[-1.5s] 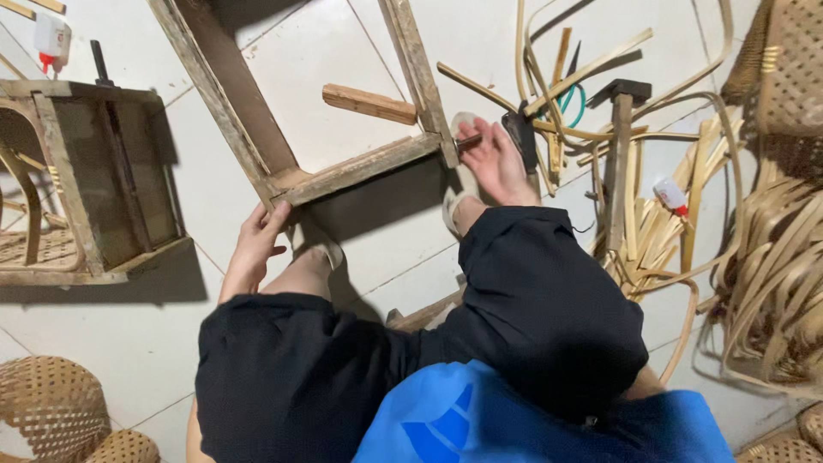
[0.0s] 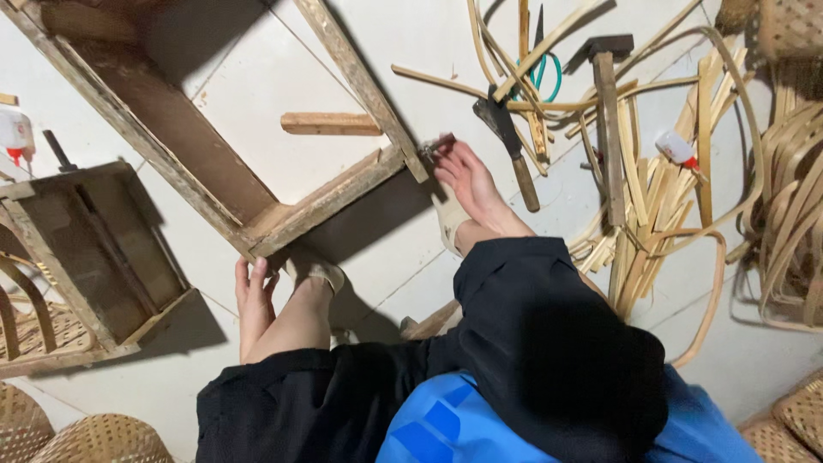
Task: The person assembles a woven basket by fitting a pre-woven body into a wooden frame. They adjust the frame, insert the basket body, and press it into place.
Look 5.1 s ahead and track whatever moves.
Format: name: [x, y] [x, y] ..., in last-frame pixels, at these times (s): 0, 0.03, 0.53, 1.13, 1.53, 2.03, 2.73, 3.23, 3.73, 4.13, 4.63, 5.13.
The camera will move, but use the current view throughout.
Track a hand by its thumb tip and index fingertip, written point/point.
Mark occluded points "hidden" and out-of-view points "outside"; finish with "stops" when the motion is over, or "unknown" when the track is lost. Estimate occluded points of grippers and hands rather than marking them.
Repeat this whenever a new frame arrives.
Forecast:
empty rectangular wooden mold frame: [231, 96] [229, 92] [216, 83] [242, 80] [239, 68] [217, 55] [220, 45] [206, 46] [214, 61] [243, 69] [271, 88] [286, 81]
left hand: [262, 259]/[251, 249] [261, 259]/[249, 250] [265, 256]/[254, 246] [267, 246]/[262, 233] [260, 222]/[251, 210] [256, 224]/[241, 213] [262, 223]/[238, 209] [259, 227]/[230, 213] [256, 226]/[254, 220] [262, 222]/[268, 216] [268, 220]/[276, 213] [264, 218]/[271, 209]
right hand: [462, 147]/[443, 146] [463, 146]/[443, 146] [463, 143]/[443, 140] [442, 129]/[430, 130] [456, 96]/[435, 94] [454, 102]/[438, 98] [450, 98]/[441, 87] [448, 101]/[437, 90] [431, 102]/[427, 89] [419, 77]/[416, 72] [423, 78]/[418, 74] [430, 76]/[418, 62]

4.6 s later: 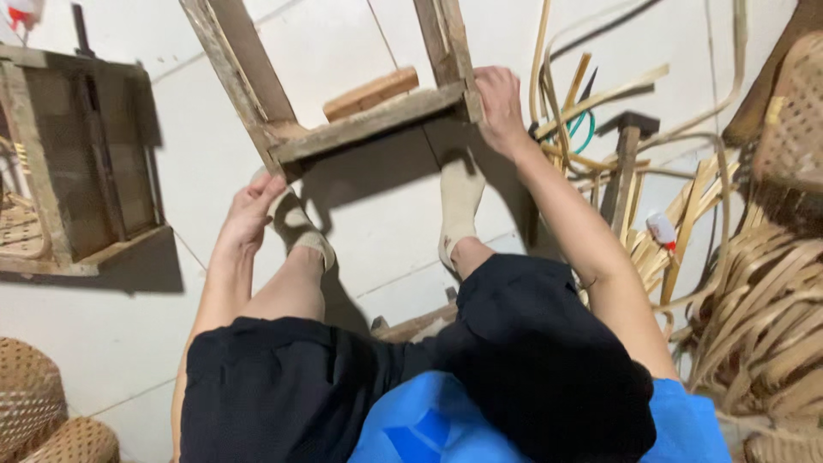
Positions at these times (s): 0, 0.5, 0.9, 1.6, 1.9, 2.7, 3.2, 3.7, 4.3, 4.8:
empty rectangular wooden mold frame: [334, 51] [354, 50] [329, 55] [293, 8] outside [300, 21] [328, 38] [336, 52] [331, 55] [347, 62]
dark metal tubular socket wrench: hidden hidden [521, 146] [526, 125] [530, 83] [498, 97] hidden hidden [499, 156] [508, 162]
left hand: [284, 179]/[288, 174] [282, 175]/[286, 169] [276, 179]/[278, 171] [281, 173]/[276, 172] [277, 175]/[280, 176] [295, 179]/[291, 176] [299, 212]/[301, 197] [295, 213]/[301, 211] [294, 208]/[300, 201] [296, 210]/[300, 203]
right hand: [479, 97]/[475, 91] [485, 97]/[479, 81] [529, 97]/[521, 100] [518, 137]/[529, 121] [523, 81]/[512, 75] [474, 108]/[470, 100] [467, 164]/[473, 157] [470, 176]/[467, 170] [470, 154]/[471, 148] [483, 163]/[478, 156]

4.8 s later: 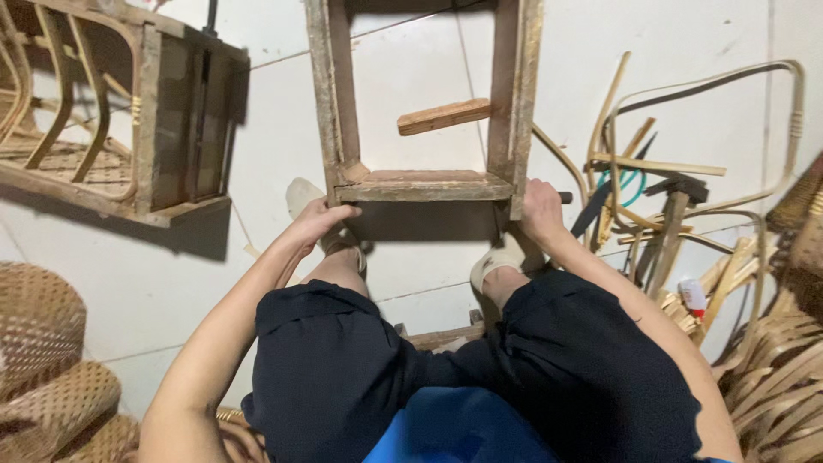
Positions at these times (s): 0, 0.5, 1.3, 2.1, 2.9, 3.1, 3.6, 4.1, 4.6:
empty rectangular wooden mold frame: [422, 84] [413, 84] [407, 78] [400, 85] [419, 127] [429, 126] [418, 142] [413, 146] [422, 149]
dark metal tubular socket wrench: [550, 198] [548, 197] [565, 194] [566, 191] [547, 256] [551, 190] outside [563, 8] [570, 7]
left hand: [353, 208]/[353, 203] [350, 215]/[348, 210] [367, 235]/[362, 232] [367, 244]/[363, 235] [349, 280]/[341, 243] [301, 123]/[295, 122] outside/[331, 11] outside/[343, 4] [348, 1]/[354, 16]
right hand: [527, 195]/[522, 188] [523, 191]/[519, 180] [530, 195]/[528, 184] [531, 189]/[534, 193] [529, 262]/[536, 261] [566, 219]/[574, 217] outside [520, 21]/[523, 9] [518, 14]/[525, 14]

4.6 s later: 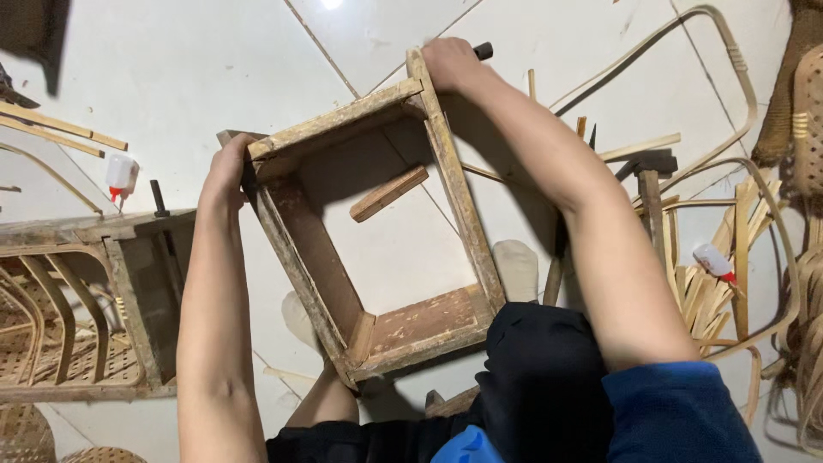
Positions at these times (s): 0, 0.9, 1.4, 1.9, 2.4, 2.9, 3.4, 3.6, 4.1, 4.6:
empty rectangular wooden mold frame: [375, 231] [384, 250] [382, 247] [380, 243] [376, 240] [374, 241] [365, 241] [365, 241] [365, 241] [378, 255]
dark metal tubular socket wrench: [465, 55] [478, 71] [473, 66] [475, 65] [469, 68] [464, 71] [460, 68] [460, 68] [460, 68] [458, 91]
left hand: [249, 144]/[262, 149] [261, 149]/[270, 154] [255, 141]/[268, 146] [254, 144]/[269, 148] [251, 137]/[265, 143] [252, 140]/[265, 144] [391, 143]/[391, 120] [425, 153]/[425, 135] [421, 151]/[427, 142] [253, 131]/[216, 114]
right hand: [422, 74]/[429, 71] [422, 98]/[428, 98] [425, 92]/[425, 87] [422, 83]/[427, 80] [424, 94]/[429, 96] [423, 75]/[411, 66] [462, 156]/[463, 145] [447, 182]/[444, 167] [443, 185]/[436, 171] [458, 104]/[443, 70]

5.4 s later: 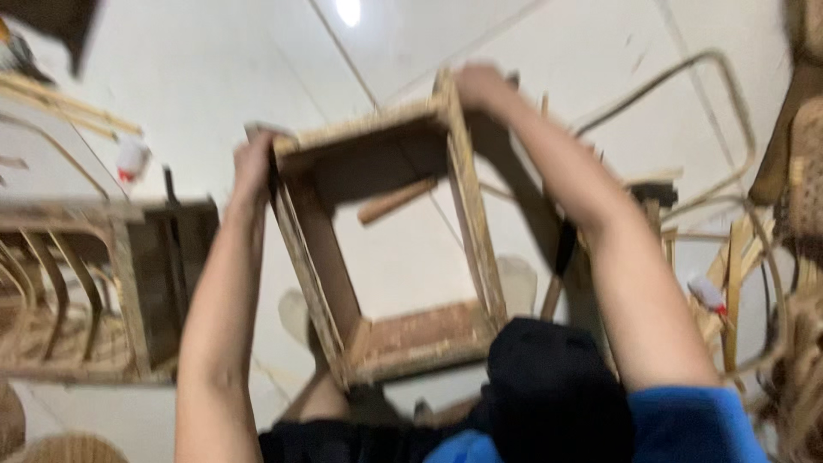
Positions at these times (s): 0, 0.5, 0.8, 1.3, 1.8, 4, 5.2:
short wooden block: [396, 201] [396, 201] [396, 201] [396, 201] [396, 201] [396, 201] [431, 268]
left hand: [274, 133]/[285, 138] [273, 135]/[283, 142] [270, 140]/[280, 145] [272, 138]/[282, 145] [273, 140]/[283, 146] [271, 138]/[283, 145] [410, 275]/[405, 274]
right hand: [445, 111]/[455, 106] [448, 98]/[462, 102] [447, 91]/[451, 91] [446, 103]/[451, 100] [448, 103]/[444, 97] [456, 93]/[459, 98] [520, 176]/[524, 159]

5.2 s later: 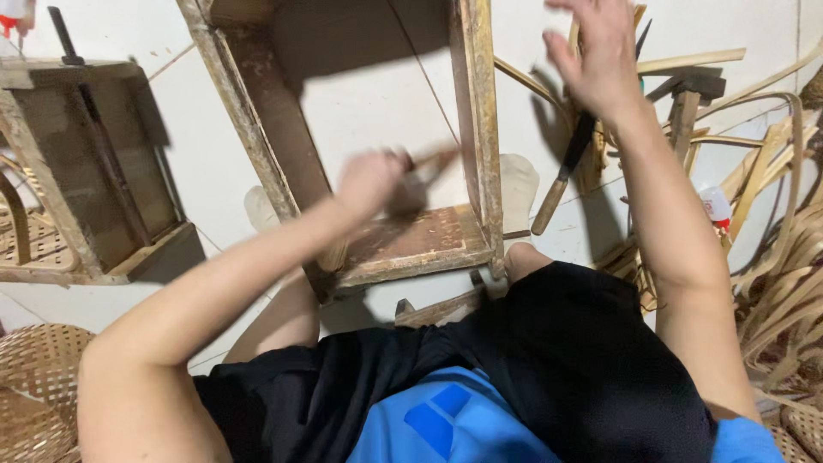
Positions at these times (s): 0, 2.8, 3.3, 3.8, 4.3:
empty rectangular wooden mold frame: [360, 116] [329, 124] [281, 200] [343, 195] [293, 334]
left hand: [399, 168]/[393, 167] [255, 167]/[232, 164] [259, 157]/[223, 146] [324, 286]/[302, 276] [290, 412]/[274, 416]
right hand: [552, 39]/[561, 11] outside outside outside unknown

